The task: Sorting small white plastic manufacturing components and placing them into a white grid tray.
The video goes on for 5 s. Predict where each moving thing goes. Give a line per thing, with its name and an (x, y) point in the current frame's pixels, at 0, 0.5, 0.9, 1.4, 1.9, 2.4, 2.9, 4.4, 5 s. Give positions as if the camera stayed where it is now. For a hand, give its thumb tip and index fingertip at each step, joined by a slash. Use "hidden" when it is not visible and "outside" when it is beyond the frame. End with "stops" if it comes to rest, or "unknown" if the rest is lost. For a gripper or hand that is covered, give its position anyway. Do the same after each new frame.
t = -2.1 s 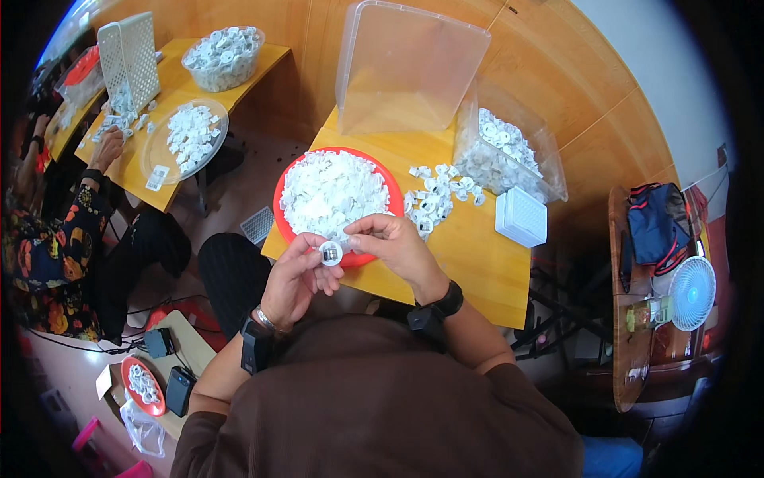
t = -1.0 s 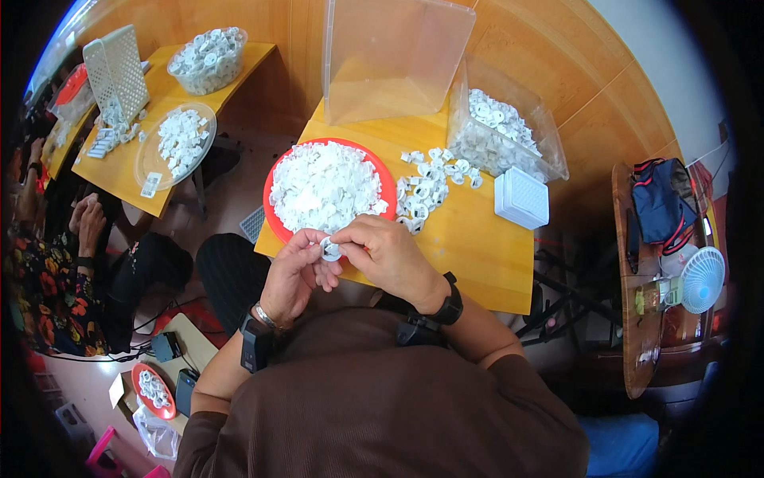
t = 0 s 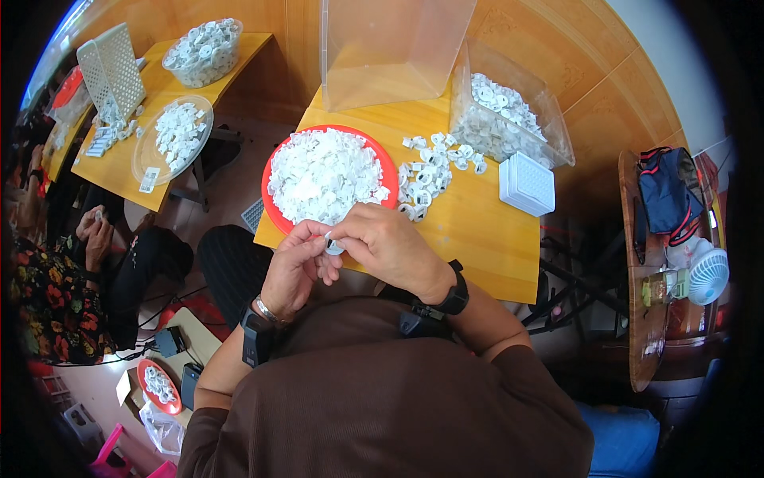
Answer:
round white plastic component: (334, 246) (335, 248) (337, 238) (334, 237) (338, 239) (342, 240) (345, 241) (380, 265) (368, 263)
left hand: (319, 236)/(330, 234) (321, 237)/(334, 237) (325, 238)/(336, 232) (330, 239)/(334, 232) (337, 244)/(339, 232) (336, 248)/(345, 230) (341, 259)/(352, 234) (366, 284)/(382, 248) (359, 280)/(366, 254)
right hand: (346, 239)/(339, 237) (348, 242)/(338, 237) (343, 235)/(343, 224) (342, 243)/(343, 235) (343, 242)/(350, 236) (349, 238)/(350, 228) (353, 244)/(354, 237) (384, 264)/(384, 247) (378, 270)/(384, 262)

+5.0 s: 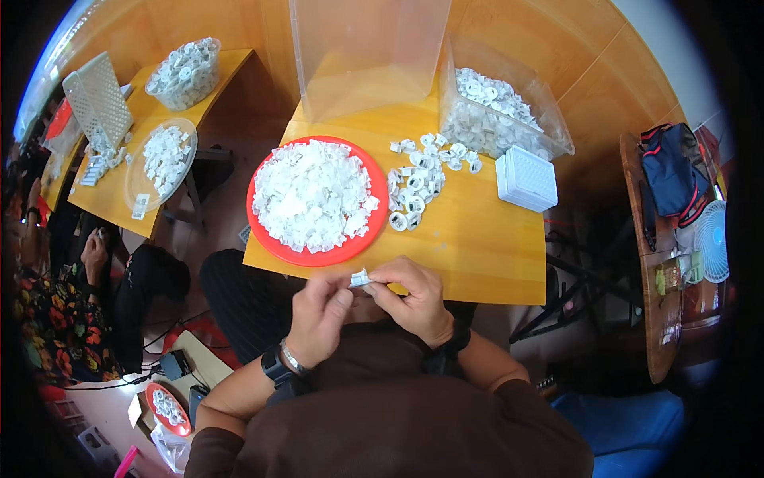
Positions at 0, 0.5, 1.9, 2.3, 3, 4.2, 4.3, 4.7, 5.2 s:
round white plastic component: (359, 278) (351, 278) (345, 287) (346, 291) (336, 277) (343, 292) (341, 292) (335, 288) (333, 281)
left hand: (351, 297)/(356, 269) (341, 280)/(352, 269) (342, 292)/(343, 272) (345, 298)/(347, 279) (331, 285)/(337, 271) (341, 298)/(348, 277) (342, 300)/(348, 278) (338, 297)/(343, 276) (336, 291)/(339, 268)
right hand: (371, 285)/(375, 277) (364, 285)/(363, 271) (358, 293)/(356, 276) (359, 297)/(358, 281) (348, 298)/(352, 281) (359, 293)/(360, 288) (359, 294)/(362, 289) (357, 293)/(357, 283) (349, 301)/(353, 280)

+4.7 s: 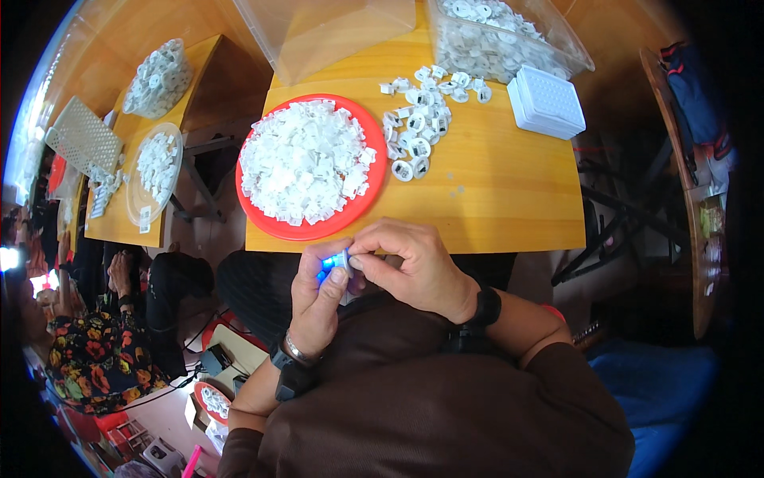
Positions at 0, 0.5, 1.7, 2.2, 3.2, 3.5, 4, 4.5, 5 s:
white grid tray: (552, 100) (552, 100) (552, 100) (550, 97) (407, 126) (114, 287) (189, 270) (250, 213) (272, 209)
left hand: (340, 271)/(346, 245) (340, 263)/(340, 236) (262, 260)/(269, 249) (202, 277)/(206, 271) (192, 281)/(195, 253) (126, 331)/(113, 235) (203, 268)/(183, 251) (262, 214)/(240, 210) (283, 206)/(262, 192)
right hand: (363, 262)/(360, 251) (356, 272)/(355, 248) (515, 47)/(519, 45) (546, 121)/(549, 101) (463, 139)/(461, 127) (160, 294)/(152, 287) (264, 220)/(241, 210) (532, 204)/(536, 185) (527, 210)/(531, 189)

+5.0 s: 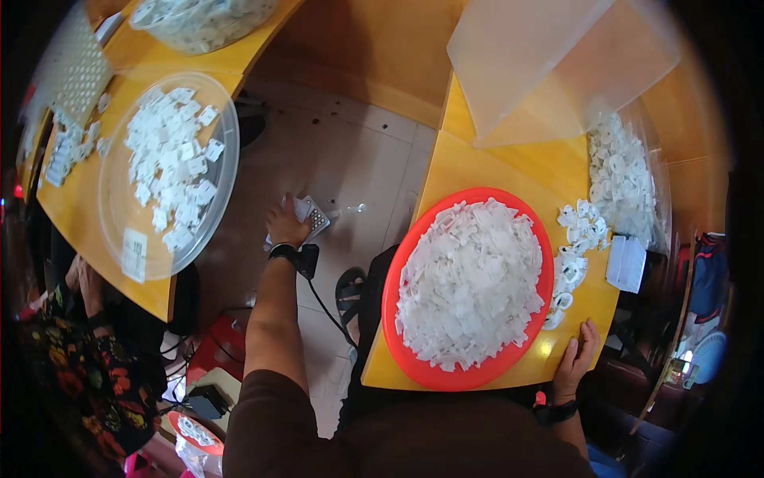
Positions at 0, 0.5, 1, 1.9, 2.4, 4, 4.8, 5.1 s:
left hand: (305, 218)/(282, 192) (319, 232)/(309, 199) (315, 238)/(312, 201) (310, 233)/(310, 196) (310, 238)/(311, 198) (310, 234)/(308, 195) (312, 239)/(316, 200) (312, 237)/(316, 199)

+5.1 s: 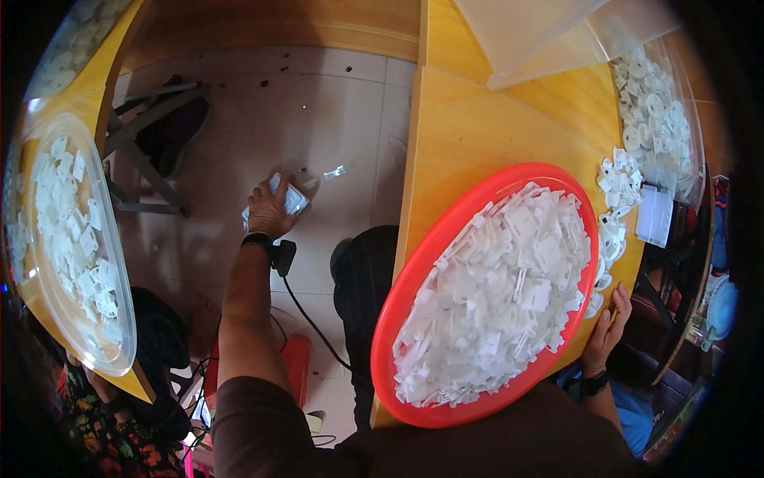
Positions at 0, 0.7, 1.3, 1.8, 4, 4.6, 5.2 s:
left hand: (291, 218)/(284, 174) (291, 219)/(276, 174) (294, 220)/(278, 176) (284, 212)/(273, 171) (283, 217)/(267, 177) (284, 213)/(265, 186) (286, 214)/(270, 187)

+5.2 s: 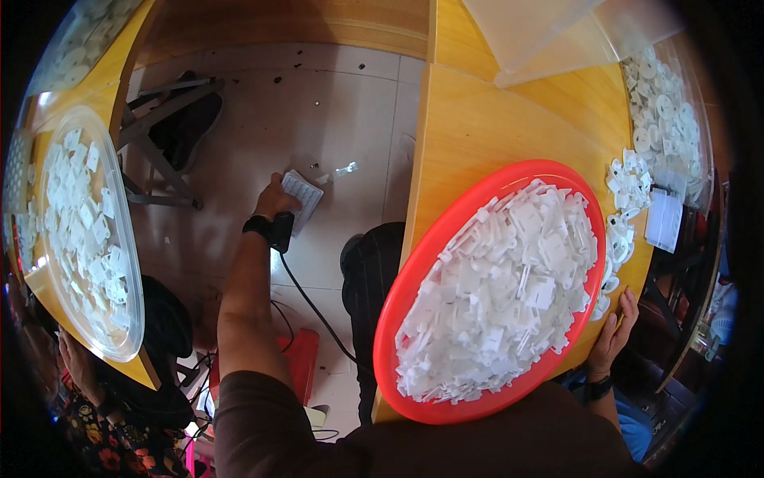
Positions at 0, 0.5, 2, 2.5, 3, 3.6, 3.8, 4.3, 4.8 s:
white grid tray: (298, 200) (299, 202) (286, 290) (282, 372) (344, 458) (652, 262) (649, 251) (653, 231) (634, 261)
stack of filled grid trays: (302, 203) (303, 205) (292, 290) (291, 368) (359, 447) (654, 278) (651, 266) (654, 244) (636, 271)
left hand: (297, 208)/(282, 182) (295, 205)/(286, 181) (278, 293)/(272, 271) (280, 380)/(272, 342) (352, 477)/(339, 410) (662, 268)/(661, 204) (657, 254)/(658, 198) (642, 251)/(672, 228) (614, 278)/(645, 272)

